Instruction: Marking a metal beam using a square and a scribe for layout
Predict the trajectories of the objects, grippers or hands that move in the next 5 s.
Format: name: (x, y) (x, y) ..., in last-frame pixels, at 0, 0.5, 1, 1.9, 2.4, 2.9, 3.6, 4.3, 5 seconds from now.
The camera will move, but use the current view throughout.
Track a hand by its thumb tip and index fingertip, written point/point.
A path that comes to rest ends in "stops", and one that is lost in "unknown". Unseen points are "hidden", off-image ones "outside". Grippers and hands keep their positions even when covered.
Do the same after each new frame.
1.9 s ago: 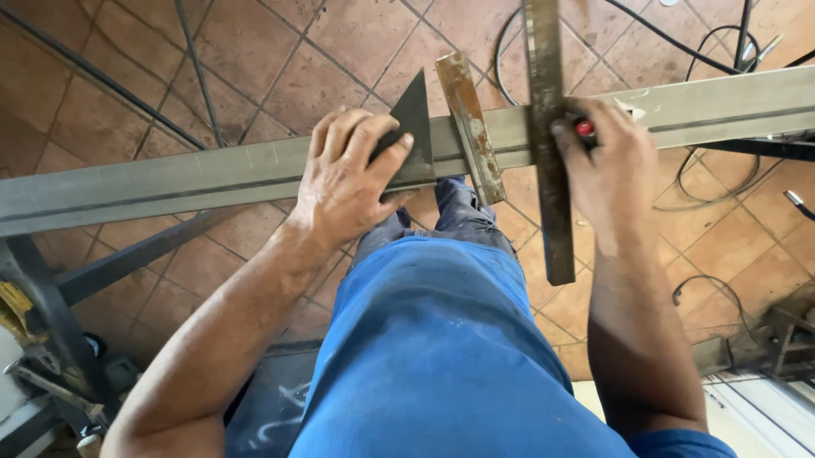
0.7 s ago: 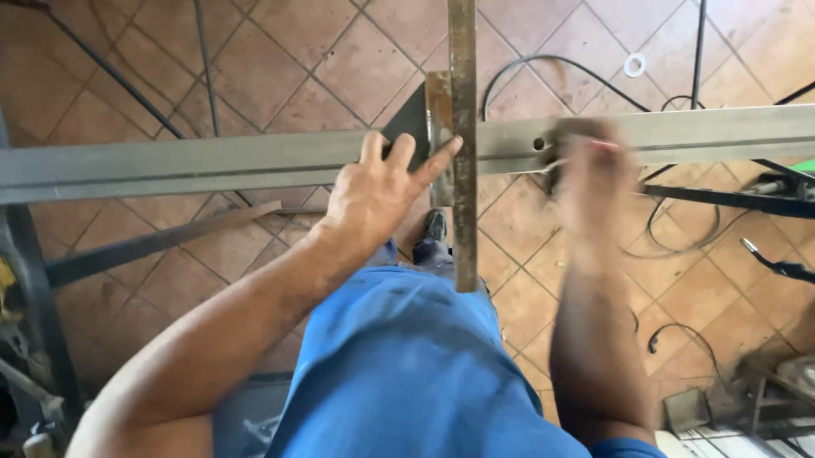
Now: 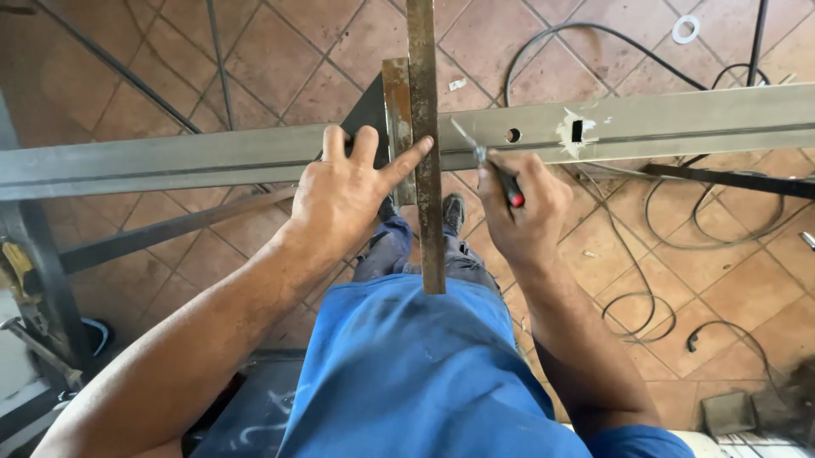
black triangular square: (368, 122) (368, 123) (367, 124) (368, 124) (371, 125) (365, 132) (356, 142) (360, 146) (394, 134)
short rusty angle iron: (400, 131) (398, 131) (399, 130) (399, 129) (399, 130) (399, 126) (513, 112) (554, 93) (552, 107)
long rusty steel bar: (425, 117) (424, 119) (425, 118) (425, 119) (427, 121) (417, 128) (525, 103) (576, 99) (577, 95)
black scribe with red cap: (494, 167) (503, 155) (473, 162) (488, 156) (544, 183) (530, 168) (514, 149) (556, 143) (564, 139)
left hand: (350, 190)/(428, 140) (353, 183)/(426, 141) (343, 194)/(426, 138) (338, 190)/(427, 136) (355, 180)/(429, 140) (372, 186)/(369, 152) (365, 187)/(353, 127) (368, 188)/(357, 128) (394, 185)/(397, 116)
right hand: (485, 165)/(493, 162) (494, 151)/(506, 147) (464, 165)/(476, 160) (478, 157)/(483, 146) (525, 179)/(533, 176) (381, 188)/(412, 125) (493, 168)/(522, 111) (526, 163)/(577, 111) (525, 160)/(580, 96)

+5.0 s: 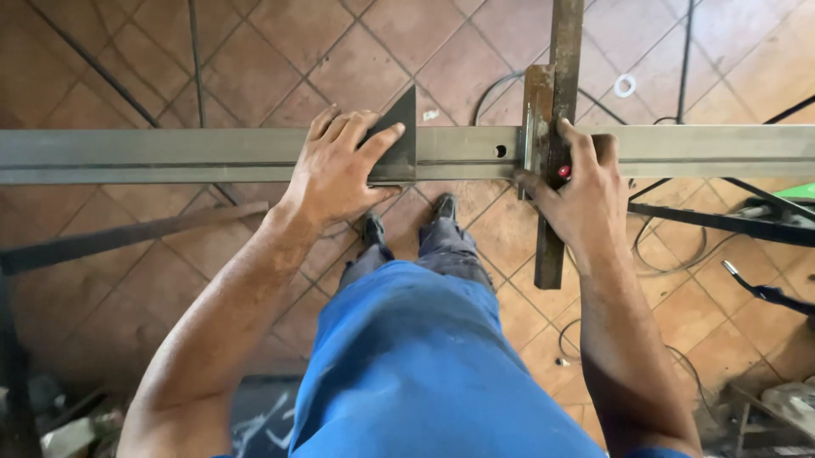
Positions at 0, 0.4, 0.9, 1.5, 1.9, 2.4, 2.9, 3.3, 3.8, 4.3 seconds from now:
black triangular square: (395, 145) (408, 144) (410, 146) (411, 144) (411, 142) (415, 133) (413, 126) stops
short rusty angle iron: (536, 131) (531, 129) (529, 129) (513, 126) (491, 132) (437, 140) (440, 139) (447, 138) stops
long rusty steel bar: (560, 121) (556, 112) (543, 111) stops
black scribe with red cap: (550, 156) (559, 153) (532, 153) (512, 152) (491, 151) (447, 158) (455, 155) (535, 153) (494, 165) (499, 158)
left hand: (389, 193)/(399, 128) (409, 188)/(412, 128) (404, 193)/(414, 130) (411, 191)/(416, 129) (411, 193)/(415, 136) (411, 180)/(407, 152) (409, 171)/(440, 148) (410, 171)/(447, 148) stops
right hand: (516, 174)/(564, 121) (536, 157)/(554, 127) (517, 162)/(538, 135) (493, 170)/(510, 136) (476, 171)/(494, 121) (442, 172)/(438, 123) (445, 166)/(448, 122) (522, 163)/(534, 139) (483, 167)/(492, 159) (487, 160)/(496, 163)

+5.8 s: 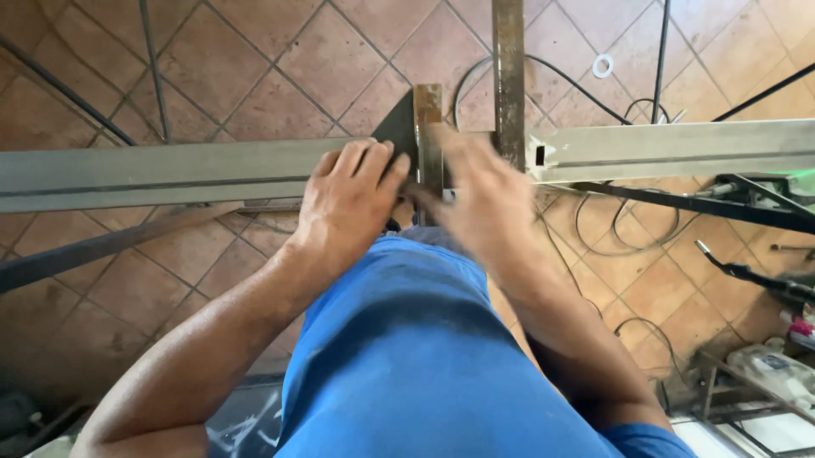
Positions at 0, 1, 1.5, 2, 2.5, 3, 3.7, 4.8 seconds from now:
black triangular square: (396, 136) (379, 152) (382, 154) (385, 137) (391, 131) (391, 130) (386, 150) (418, 152)
short rusty angle iron: (429, 153) (471, 147) (471, 147) (467, 152) (472, 152) (477, 147) stops
long rusty steel bar: (511, 125) (511, 125) (511, 125) (496, 113) (491, 115) (494, 109) (515, 122) (515, 122)
black scribe with red cap: hidden (548, 241) (585, 219) (491, 165) (482, 165) (493, 161) (638, 125) (593, 158)
left hand: (391, 175)/(403, 162) (383, 205)/(377, 155) (388, 209)/(375, 153) (388, 131)/(357, 131) (389, 126)/(356, 130) (390, 124)/(357, 128) (393, 152)/(366, 103) (410, 201)/(418, 143)
right hand: (406, 189)/(427, 123) (577, 192)/(551, 191) (561, 228)/(547, 207) (470, 173)/(484, 159) (459, 168)/(474, 161) (469, 159)/(481, 157) (603, 126)/(608, 119) (549, 162)/(562, 148)

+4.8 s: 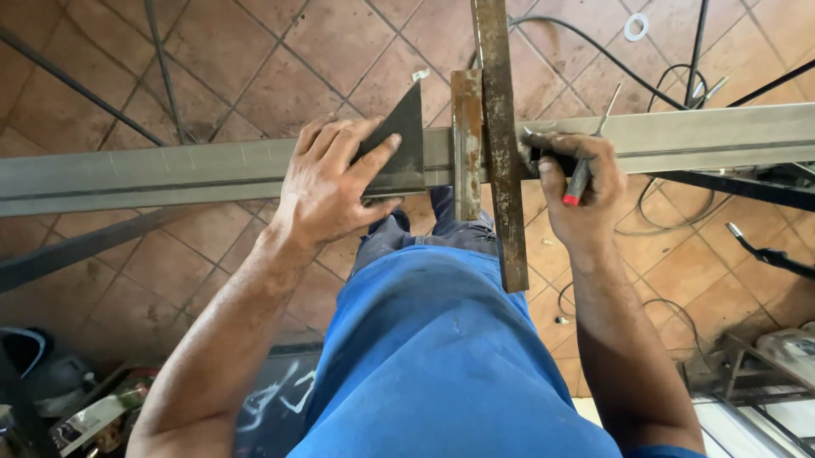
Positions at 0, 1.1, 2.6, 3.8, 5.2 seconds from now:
black triangular square: (400, 151) (398, 146) (407, 131) (410, 128) (395, 153)
short rusty angle iron: (467, 145) (453, 143) (435, 139) (440, 141) (541, 130)
long rusty steel bar: (500, 125) (475, 125) (468, 117) (472, 126) (566, 113)
black scribe with red cap: (588, 156) (530, 163) (526, 179) (520, 216) (544, 150)
left hand: (394, 201)/(397, 143) (388, 179)/(397, 157) (410, 189)/(460, 160) (404, 174)/(467, 155) (397, 201)/(400, 137)
right hand: (540, 159)/(554, 145) (478, 167)/(505, 142) (513, 173)/(528, 164) (504, 211)/(516, 202) (523, 177)/(570, 111)

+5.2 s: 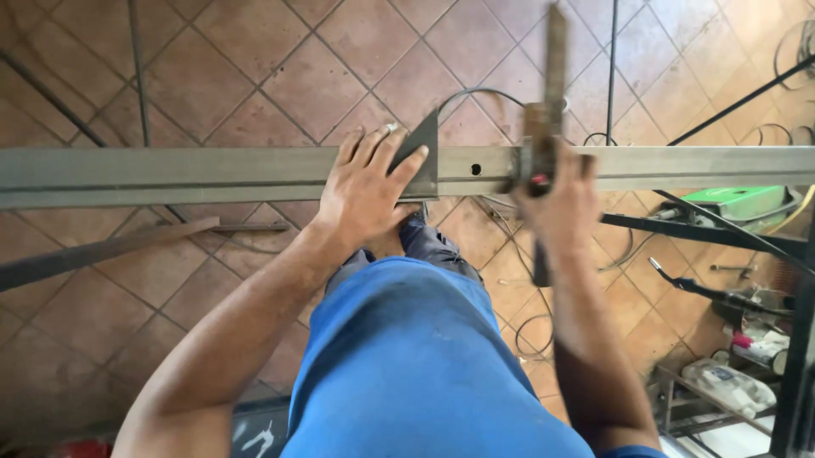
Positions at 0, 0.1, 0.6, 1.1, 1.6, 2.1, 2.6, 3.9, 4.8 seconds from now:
black triangular square: (418, 165) (419, 165) (424, 163) (426, 163) (426, 164) (394, 172) (455, 163) (470, 161) (473, 163)
short rusty angle iron: (531, 155) (571, 153) (599, 154) (599, 154) (599, 154) (599, 154) (599, 154) (610, 145) (617, 155)
long rusty steel bar: (550, 142) (587, 140) (619, 129) (619, 129) (619, 129) (619, 129) (622, 131) (621, 140) (621, 148)
black scribe with red cap: (536, 169) (574, 166) (644, 168) (520, 215) (569, 194) (629, 214) (633, 186) (609, 174) (611, 153)
left hand: (414, 209)/(426, 150) (415, 210)/(425, 153) (424, 207)/(426, 142) (428, 208)/(428, 143) (425, 205)/(430, 145) (392, 217)/(392, 150) (457, 205)/(455, 139) (465, 206)/(473, 148) (474, 202)/(473, 156)
right hand: (519, 191)/(557, 139) (557, 185)/(594, 135) (683, 149)/(624, 144) (506, 214)/(514, 210) (563, 199)/(566, 182) (634, 203)/(629, 207) (614, 182)/(634, 161) (584, 183)/(619, 143) (594, 186)/(611, 94)

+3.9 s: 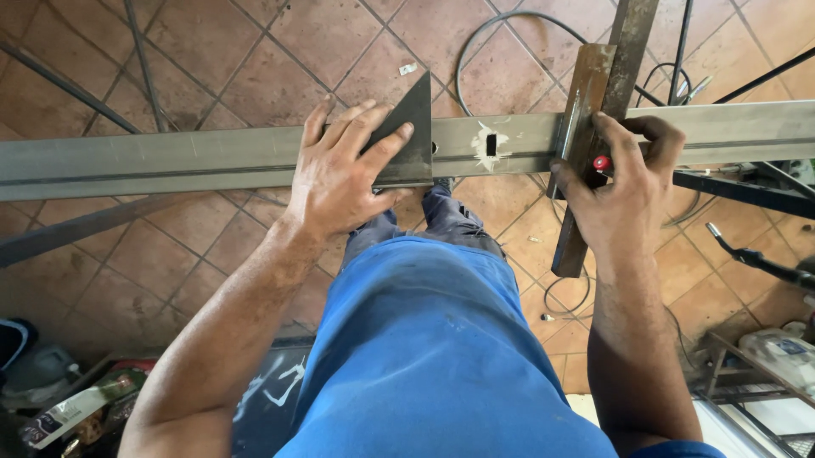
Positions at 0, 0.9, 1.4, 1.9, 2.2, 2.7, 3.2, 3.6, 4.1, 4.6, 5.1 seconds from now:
black triangular square: (409, 141) (407, 147) (412, 145) (412, 142) (408, 144) (407, 139) (416, 130) stops
short rusty angle iron: (579, 122) (575, 143) (575, 126) (524, 144) (461, 156) (431, 159) (454, 156) (455, 152) (456, 149) (458, 149) (448, 157)
black scribe with red cap: (590, 155) (583, 133) (542, 170) (528, 153) (481, 144) (458, 148) (532, 173) (522, 171) (497, 179) (512, 178) (493, 157)
left hand: (408, 195)/(408, 127) (413, 193)/(405, 139) (409, 192)/(408, 139) (408, 188)/(406, 135) (407, 192)/(405, 136) (412, 186)/(405, 149) (413, 181)/(447, 158) (409, 185)/(447, 158) (407, 186)/(448, 157) (411, 185)/(451, 160) (408, 184)/(444, 161)
right hand: (560, 165)/(602, 115) (563, 174)/(580, 49) (542, 177)/(564, 133) (514, 177)/(542, 143) (460, 165)/(481, 128) (442, 156)/(448, 128) (514, 176)/(529, 163) (509, 164)/(510, 160) (484, 175)/(489, 169) (500, 175)/(507, 167) (476, 172)/(501, 126)

